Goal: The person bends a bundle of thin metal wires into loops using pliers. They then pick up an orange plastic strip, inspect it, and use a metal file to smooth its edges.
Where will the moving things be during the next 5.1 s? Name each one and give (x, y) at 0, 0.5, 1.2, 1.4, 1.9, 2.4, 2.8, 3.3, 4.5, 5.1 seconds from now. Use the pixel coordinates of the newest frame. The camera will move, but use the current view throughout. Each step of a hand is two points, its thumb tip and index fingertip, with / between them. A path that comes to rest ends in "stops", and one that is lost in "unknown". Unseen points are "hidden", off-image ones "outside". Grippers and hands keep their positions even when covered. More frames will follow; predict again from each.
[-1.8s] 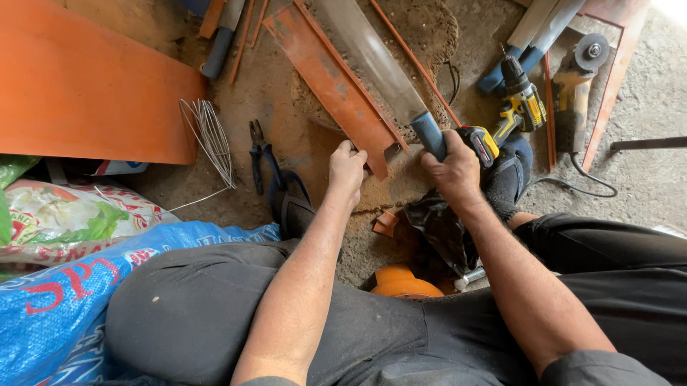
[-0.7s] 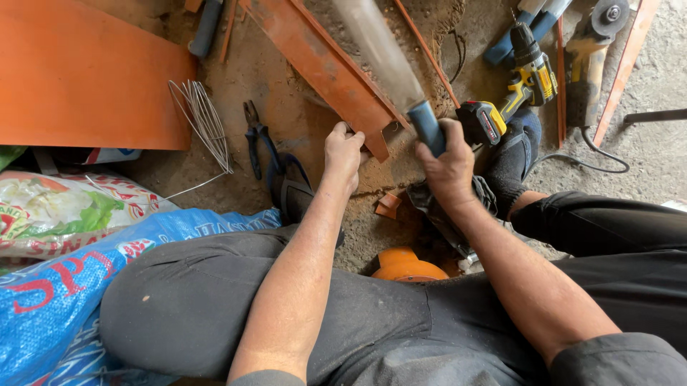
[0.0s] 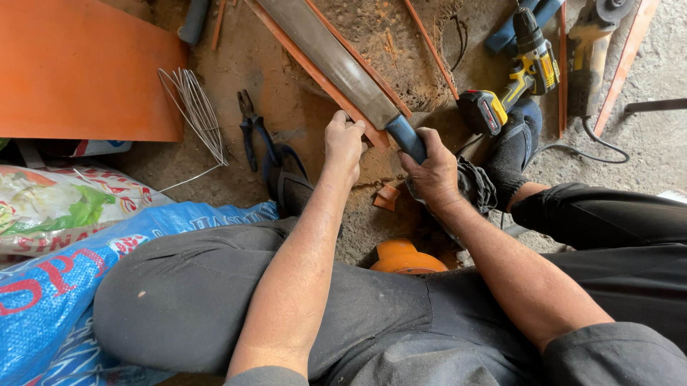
machete with blue handle: (341, 70) (339, 69) (381, 54) (397, 49) (360, 62) (340, 76) (338, 75) (342, 74) (387, 26) (387, 26)
blade-shaped orange plastic piece: (313, 71) (311, 70) (329, 66) (331, 65) (322, 68) (311, 73) (329, 91) (318, 77) (323, 55) (320, 42)
thin orange plastic offcut: (363, 62) (361, 60) (356, 61) (360, 60) (361, 60) (362, 60) (356, 59) (361, 58) (348, 42) outside
right hand: (401, 154)/(417, 133) (401, 154)/(417, 132) (420, 129)/(438, 107) (426, 124)/(445, 106) (407, 145)/(426, 124) (402, 154)/(418, 132) (409, 158)/(423, 137) (411, 155)/(420, 132) (388, 115)/(397, 100) (478, 39)/(486, 33)

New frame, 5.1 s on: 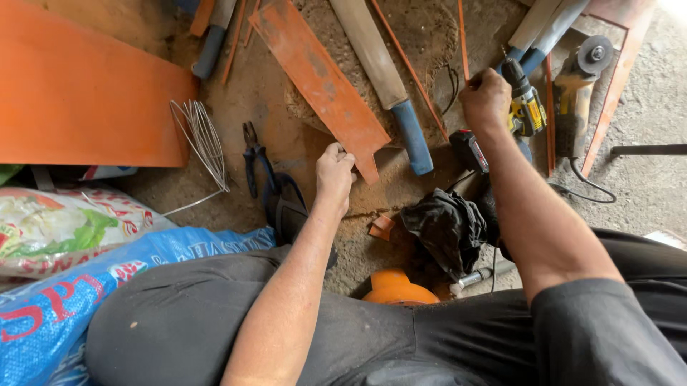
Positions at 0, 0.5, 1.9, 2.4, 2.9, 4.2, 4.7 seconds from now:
blade-shaped orange plastic piece: (320, 84) (319, 81) (325, 73) (346, 87) (341, 89) (287, 74) (314, 64)
thin straight orange plastic strip: (409, 66) (392, 54) hidden hidden hidden hidden hidden
left hand: (352, 153)/(355, 145) (349, 150)/(351, 141) (349, 142)/(355, 135) (351, 139)/(348, 135) (357, 139)/(365, 141) (296, 87)/(308, 84) (242, 105)/(299, 52)
right hand: (468, 82)/(475, 78) (412, 99)/(418, 93) (355, 140)/(361, 132) (393, 166)/(396, 160) (383, 177)/(387, 162) (389, 173)/(396, 166) (387, 185)/(389, 178)

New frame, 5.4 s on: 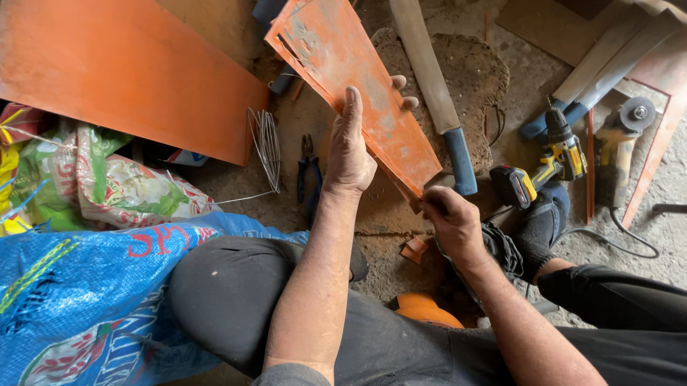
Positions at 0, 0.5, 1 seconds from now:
blade-shaped orange plastic piece: (360, 86) (350, 100) (342, 110)
L-shaped orange plastic offcut: (327, 99) (407, 80) (373, 87)
left hand: (344, 91)/(376, 71) (351, 101)/(363, 77) (372, 104)/(370, 82)
right hand: (422, 204)/(425, 196) (458, 184)/(452, 181) (460, 190)/(453, 188)

